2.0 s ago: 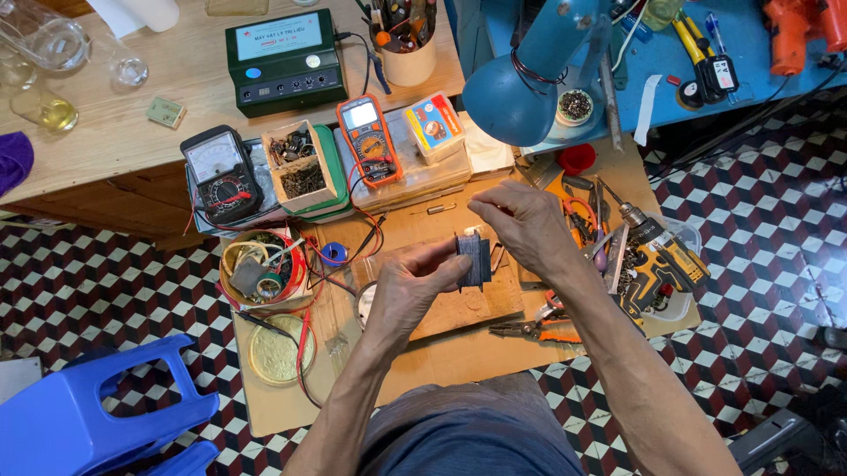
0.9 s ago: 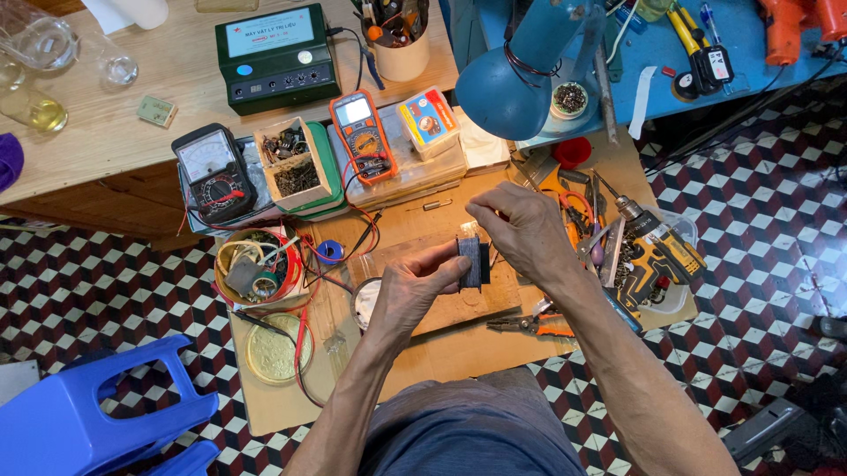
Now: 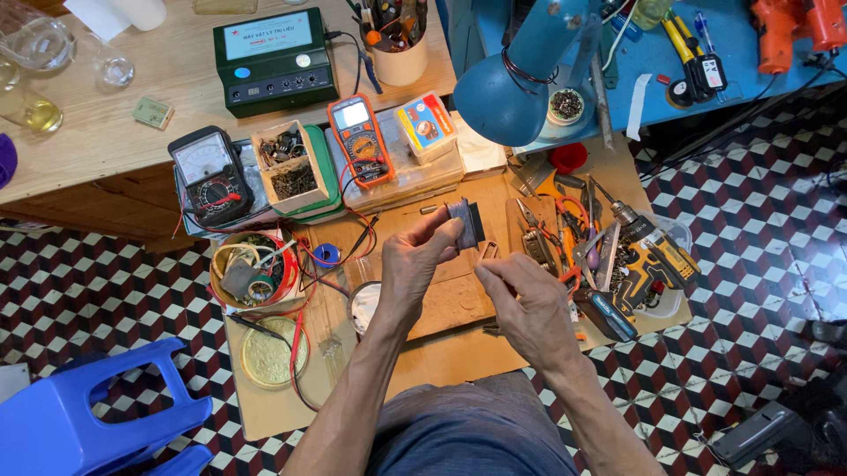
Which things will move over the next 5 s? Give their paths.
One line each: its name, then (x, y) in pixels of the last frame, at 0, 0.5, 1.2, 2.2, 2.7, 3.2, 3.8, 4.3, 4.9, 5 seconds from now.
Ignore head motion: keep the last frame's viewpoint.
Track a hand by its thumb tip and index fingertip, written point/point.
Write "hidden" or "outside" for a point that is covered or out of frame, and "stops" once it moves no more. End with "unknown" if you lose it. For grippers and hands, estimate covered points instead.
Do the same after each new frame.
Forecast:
black coil bobbin with gray-blue wrapping: (464, 223) (463, 222) (466, 229) (472, 278) (469, 275) (470, 273) (466, 241) (463, 222) (466, 232) (465, 230)
left hand: (452, 223)/(451, 208) (452, 219)/(456, 205) (453, 226)/(456, 212) (459, 276)/(463, 260) (458, 273)/(462, 257) (459, 271)/(463, 255) (459, 239)/(456, 223) (449, 219)/(453, 205) (453, 229)/(457, 214) (452, 228)/(457, 213)
right hand: (482, 273)/(484, 267) (477, 284)/(477, 279) (476, 278)/(476, 275) (472, 222)/(473, 215) (475, 229)/(474, 221) (477, 234)/(478, 227) (478, 276)/(479, 269) (476, 293)/(476, 287) (471, 288)/(469, 285) (470, 286)/(470, 283)

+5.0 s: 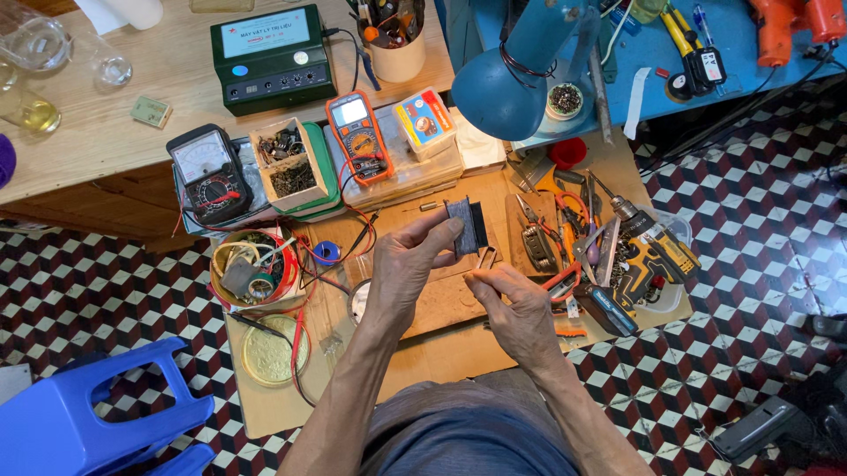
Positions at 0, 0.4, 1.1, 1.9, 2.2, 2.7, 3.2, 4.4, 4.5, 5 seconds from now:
black coil bobbin with gray-blue wrapping: (464, 226) (454, 219) (449, 219) (454, 229) (456, 234) (465, 256) (469, 274) (461, 263) (457, 250) (463, 223)
left hand: (452, 223)/(456, 209) (441, 216)/(444, 200) (437, 217)/(439, 201) (439, 227)/(443, 210) (441, 230)/(447, 216) (450, 255)/(456, 237) (457, 271)/(465, 257) (448, 259)/(454, 246) (453, 245)/(459, 233) (448, 219)/(455, 208)
right hand: (471, 282)/(470, 278) (468, 307)/(466, 299) (469, 306)/(467, 303) (458, 277)/(458, 271) (454, 266)/(461, 268) (459, 244)/(451, 242) (466, 213)/(466, 208) (470, 241)/(469, 236) (467, 257)/(467, 251) (480, 276)/(474, 270)

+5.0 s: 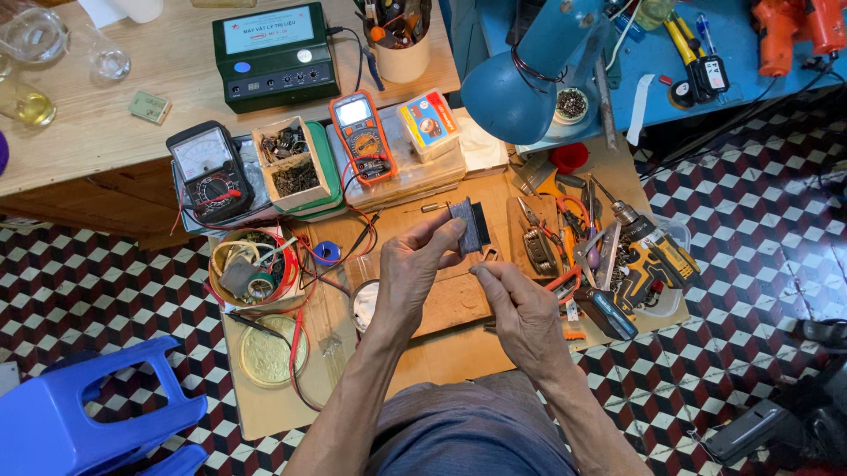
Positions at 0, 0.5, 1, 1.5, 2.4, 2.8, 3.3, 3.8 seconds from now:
black coil bobbin with gray-blue wrapping: (467, 226) (466, 222) (466, 222) (471, 258) (472, 282) (467, 277) (456, 245) (475, 215)
left hand: (454, 222)/(459, 210) (455, 218)/(459, 202) (453, 220)/(455, 206) (457, 252)/(467, 240) (460, 279)/(465, 265) (455, 274)/(460, 259) (450, 239)/(456, 230) (459, 216)/(464, 202)
right hand: (484, 279)/(478, 273) (481, 285)/(475, 279) (479, 288)/(472, 282) (473, 255)/(459, 251) (472, 230)/(465, 223) (470, 240)/(466, 237) (476, 271)/(481, 265) (500, 279)/(494, 268)

